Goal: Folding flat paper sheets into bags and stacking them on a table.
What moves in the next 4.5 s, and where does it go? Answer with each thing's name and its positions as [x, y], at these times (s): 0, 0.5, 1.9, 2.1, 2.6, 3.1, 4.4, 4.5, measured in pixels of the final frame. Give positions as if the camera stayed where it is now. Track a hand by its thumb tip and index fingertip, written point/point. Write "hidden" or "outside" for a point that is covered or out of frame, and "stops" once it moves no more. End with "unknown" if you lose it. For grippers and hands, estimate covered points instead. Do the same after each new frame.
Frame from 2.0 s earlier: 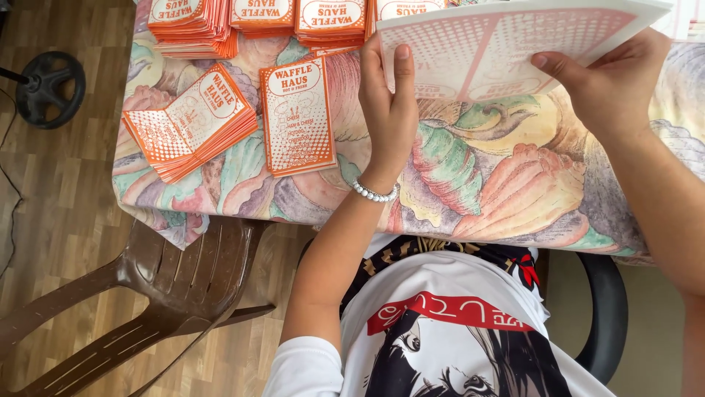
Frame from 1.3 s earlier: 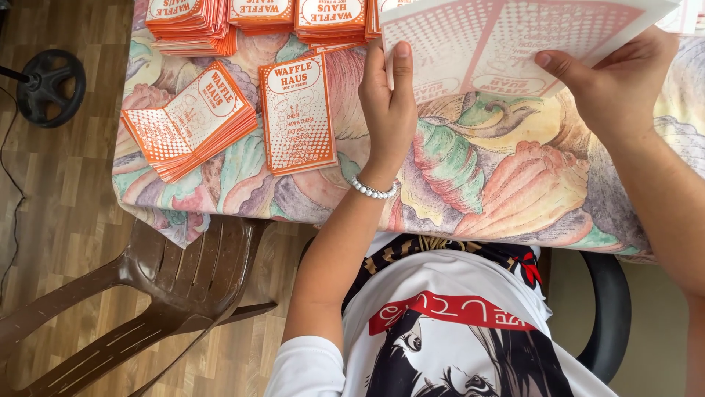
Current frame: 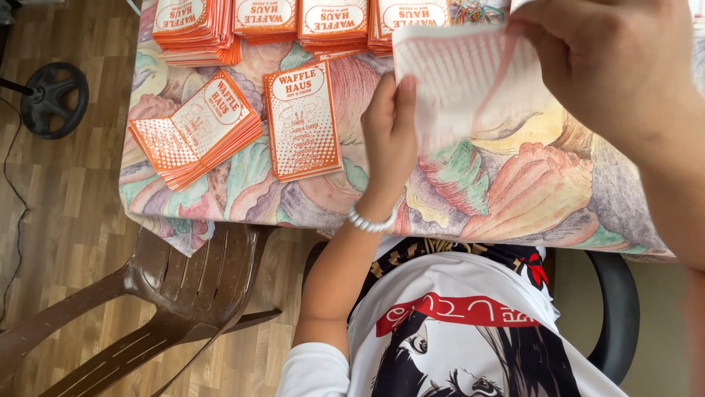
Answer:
Waffle Haus printed paper bag sheet: [485, 88] [493, 170] [502, 161] [501, 162] [505, 160] [504, 158] [494, 161] [493, 161]
left hand: [409, 83]/[405, 112] [420, 104]/[423, 100] [414, 122]/[413, 138] [413, 119]/[412, 140] [420, 118]/[419, 130] [436, 133]/[459, 99] [449, 130]/[493, 91] [456, 126]/[487, 101]
right hand: [528, 8]/[521, 20] [475, 104]/[470, 104] [498, 109]/[463, 110] [494, 108]/[465, 111] [492, 110]/[459, 111] [485, 109]/[457, 106] [538, 97]/[525, 102] [549, 98]/[516, 95]

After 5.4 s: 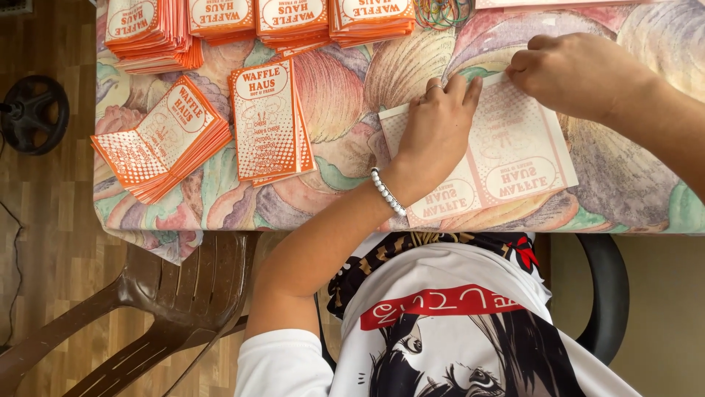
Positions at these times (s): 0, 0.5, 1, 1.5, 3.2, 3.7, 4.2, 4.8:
Waffle Haus printed paper bag sheet: [476, 149] [475, 148] [474, 146] [480, 144] [521, 150] [488, 158] [476, 159] [473, 161]
left hand: [453, 111]/[477, 78] [455, 114]/[482, 82] [453, 108]/[484, 82] [467, 77]/[472, 84] [430, 131]/[427, 160] [422, 140]/[417, 161] [397, 127]/[400, 99] [402, 129]/[399, 103]
right hand: [538, 74]/[524, 80] [514, 81]/[519, 71] [542, 86]/[491, 81] [549, 63]/[543, 69] unknown

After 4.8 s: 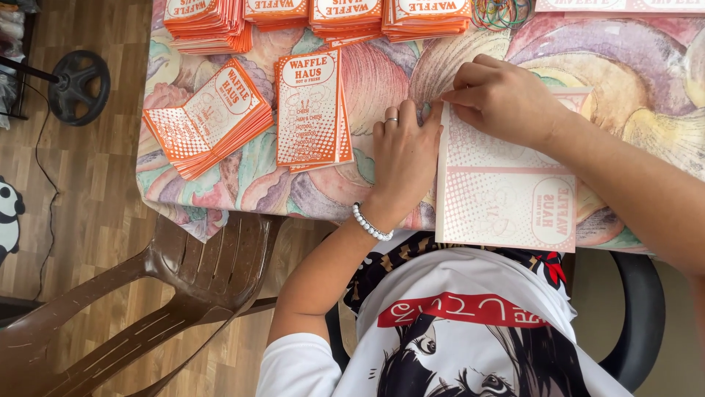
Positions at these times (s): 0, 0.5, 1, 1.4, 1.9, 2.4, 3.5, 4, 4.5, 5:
left hand: [438, 129]/[438, 104] [425, 126]/[437, 103] [441, 133]/[448, 92] [438, 126]/[445, 93] [444, 121]/[490, 82] [461, 123]/[481, 91] [474, 132]/[490, 91] [485, 129]/[491, 99] [499, 131]/[518, 88] [502, 135]/[521, 88]
right hand: [452, 100]/[446, 103] [468, 102]/[469, 101] [482, 98]/[484, 108] [513, 98]/[504, 100] [529, 95]/[529, 96] [542, 95]/[542, 113] [556, 101]/[521, 98] [560, 107]/[521, 95] [566, 100]/[557, 98] [561, 103]/[533, 94]

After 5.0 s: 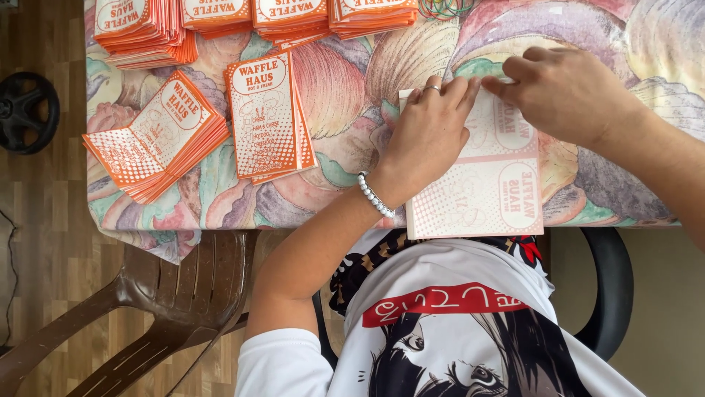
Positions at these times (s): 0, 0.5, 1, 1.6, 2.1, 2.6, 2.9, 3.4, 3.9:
Waffle Haus printed paper bag sheet: [473, 159] [472, 157] [473, 156] [482, 157] [489, 72] [493, 53] [488, 110] [474, 130] [446, 95]
left hand: [464, 125]/[476, 77] [459, 121]/[473, 79] [457, 120]/[475, 82] [464, 80]/[469, 69] [444, 28]/outside [403, 79]/[406, 65] [390, 81]/[398, 74] [402, 85]/[408, 65] [389, 97]/[372, 69]
right hand: [517, 88]/[489, 81] [540, 76]/[556, 91] [549, 94]/[510, 85] [571, 70]/[532, 71] [518, 53]/outside [519, 32]/outside [561, 73]/outside [464, 107]/[420, 21] [466, 78]/outside

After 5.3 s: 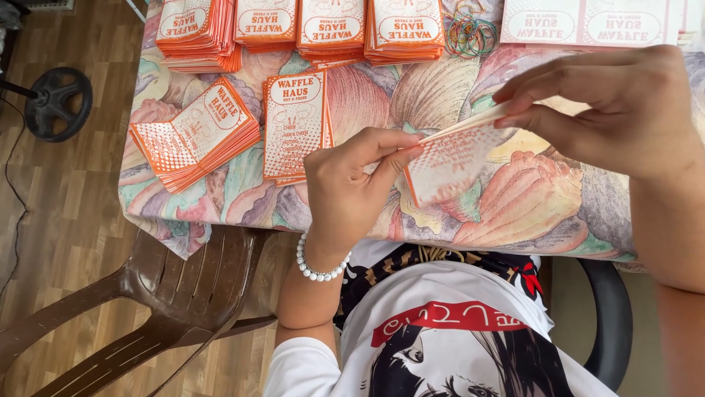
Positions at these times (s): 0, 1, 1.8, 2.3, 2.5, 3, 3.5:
Waffle Haus printed paper bag sheet: [449, 158] [468, 131] [476, 121] [477, 120] [474, 118] stops
left hand: [415, 147]/[412, 143] [411, 134]/[405, 121] [430, 154]/[436, 118] [430, 153]/[436, 113] [433, 154]/[435, 112] [431, 154]/[436, 112] [437, 157]/[438, 120]
right hand: [501, 109]/[508, 109] [426, 145]/[431, 148] [465, 157]/[453, 158] [473, 152]/[451, 154] [446, 138]/[430, 107] [518, 93]/[517, 78] [480, 163]/[459, 96]

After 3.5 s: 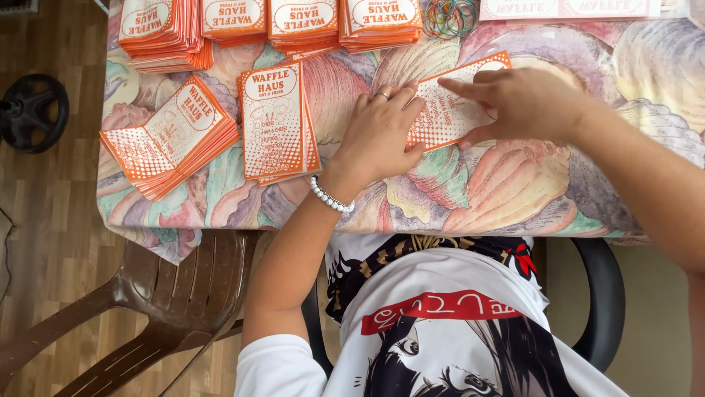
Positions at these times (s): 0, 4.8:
Waffle Haus printed paper bag sheet: [454, 105] [310, 136]

